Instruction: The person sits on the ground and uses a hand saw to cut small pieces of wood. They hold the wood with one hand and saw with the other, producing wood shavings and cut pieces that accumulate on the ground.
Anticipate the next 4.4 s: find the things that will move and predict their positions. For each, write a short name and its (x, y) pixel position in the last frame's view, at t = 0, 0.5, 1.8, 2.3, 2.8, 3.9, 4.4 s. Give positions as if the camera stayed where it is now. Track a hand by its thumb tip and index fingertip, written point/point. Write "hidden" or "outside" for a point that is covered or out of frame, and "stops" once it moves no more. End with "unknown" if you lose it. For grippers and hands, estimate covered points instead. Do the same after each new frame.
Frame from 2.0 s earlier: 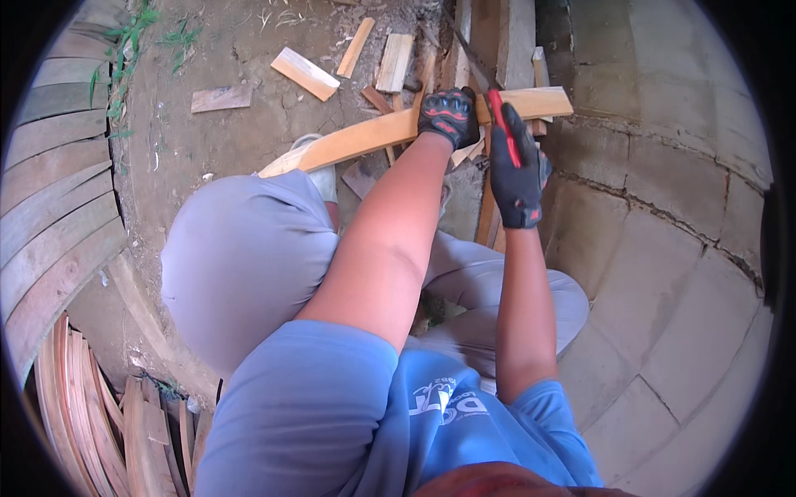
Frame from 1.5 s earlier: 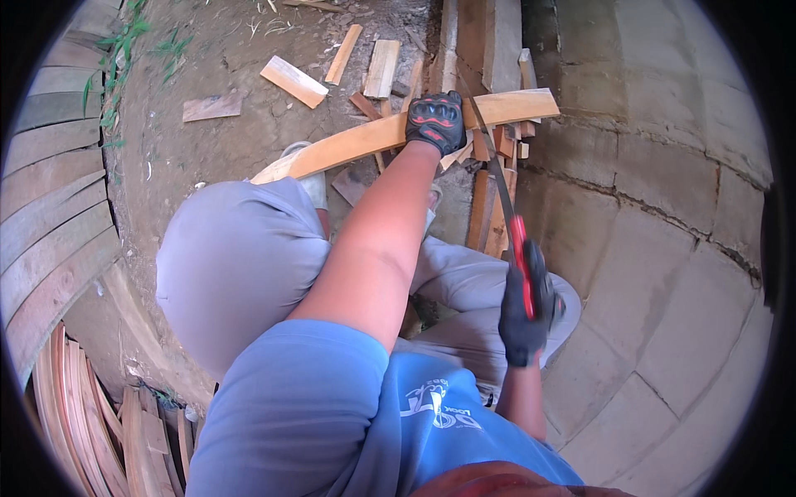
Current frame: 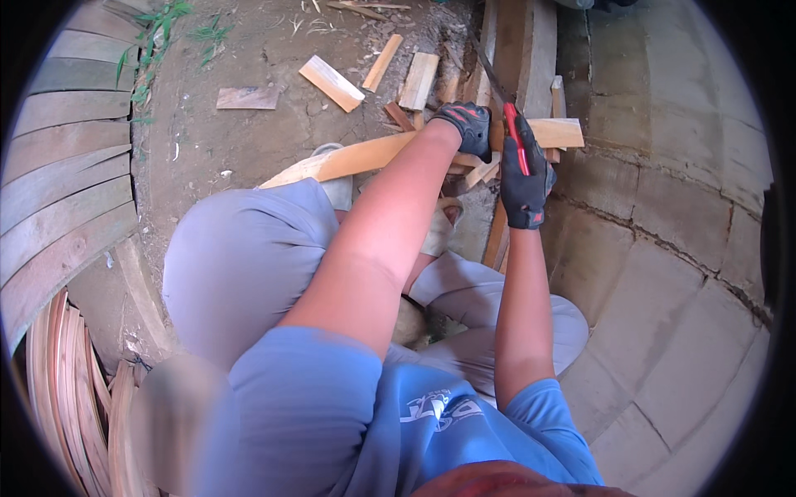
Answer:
red-handled hand saw: (507, 104) (517, 169) (528, 242) (513, 135) (504, 94) (503, 105) (536, 270)
right hand: (509, 143)/(519, 121) (519, 214)/(533, 189) (523, 297)/(538, 273) (517, 176)/(529, 153) (505, 127)/(516, 107) (502, 146)/(515, 121) (527, 328)/(548, 300)

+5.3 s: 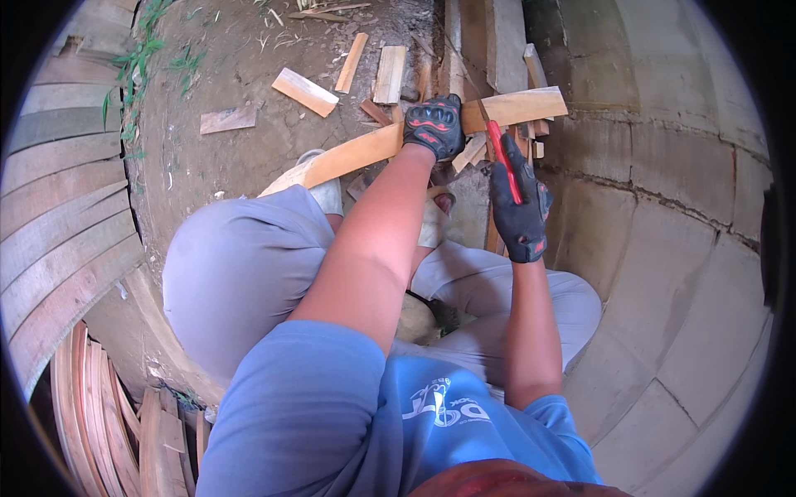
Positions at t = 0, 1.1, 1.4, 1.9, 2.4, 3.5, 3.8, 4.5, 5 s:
red-handled hand saw: (490, 122) (510, 162) (474, 85) (478, 81) (530, 235) (467, 71) (518, 195) (492, 113) (477, 90)
right hand: (500, 166)/(506, 139) (529, 213)/(535, 184) (479, 117)/(485, 97) (486, 122)/(491, 97) (536, 293)/(547, 263) (474, 102)/(480, 82) (526, 249)/(533, 221) (504, 149)/(508, 124) (484, 122)/(488, 101)

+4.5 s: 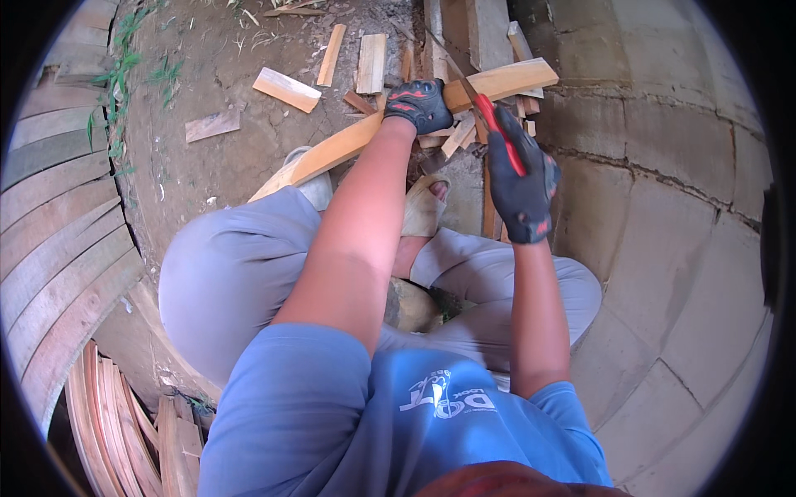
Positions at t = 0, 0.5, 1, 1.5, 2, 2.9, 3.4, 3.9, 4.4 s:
red-handled hand saw: (479, 97) (461, 75) (462, 59) (541, 213) (457, 65) (497, 119) (466, 74) (473, 91) (487, 115)
left hand: (446, 112)/(436, 93) (443, 103)/(432, 93) (445, 93)/(438, 88) (441, 89)/(429, 76) (445, 90)/(434, 87) (441, 93)/(427, 82) (448, 96)/(430, 84) (444, 103)/(430, 90) (438, 98)/(420, 81)
right hand: (493, 134)/(496, 107) (470, 106)/(474, 84) (483, 95)/(486, 68) (555, 276)/(564, 247) (478, 101)/(481, 76) (522, 175)/(526, 141) (482, 115)/(484, 88) (482, 134)/(485, 104) (497, 166)/(499, 135)

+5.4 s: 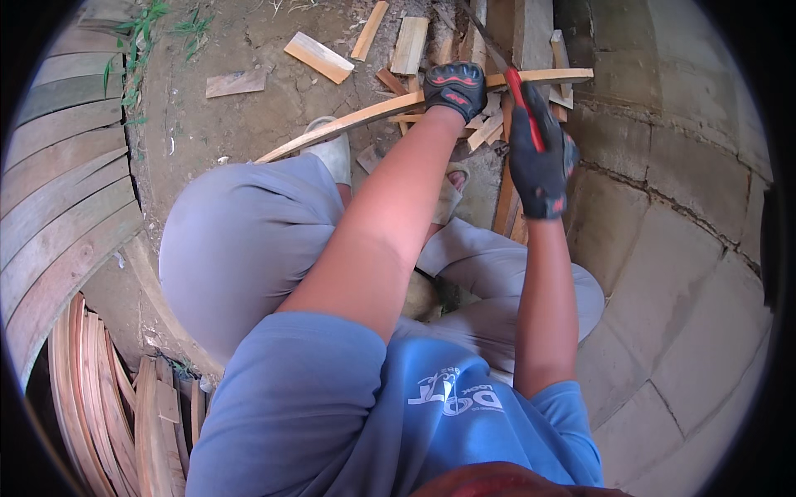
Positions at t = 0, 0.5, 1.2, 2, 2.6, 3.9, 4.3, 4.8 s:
red-handled hand saw: (509, 71) (493, 43) (493, 31) (506, 56) (552, 160) (527, 168) (528, 160) (535, 179)
left hand: (474, 81)/(471, 81) (480, 82)/(474, 64) (486, 79)/(480, 65) (486, 89)/(477, 74) (483, 89)/(477, 72) (463, 105)/(454, 82) (467, 99)/(461, 79) (474, 100)/(468, 81)
right hand: (519, 103)/(524, 78) (505, 70)/(511, 52) (512, 49)/(517, 34) (520, 100)/(525, 77) (567, 217)/(578, 187) (527, 219)/(539, 190) (526, 213)/(538, 184) (541, 232)/(551, 204)

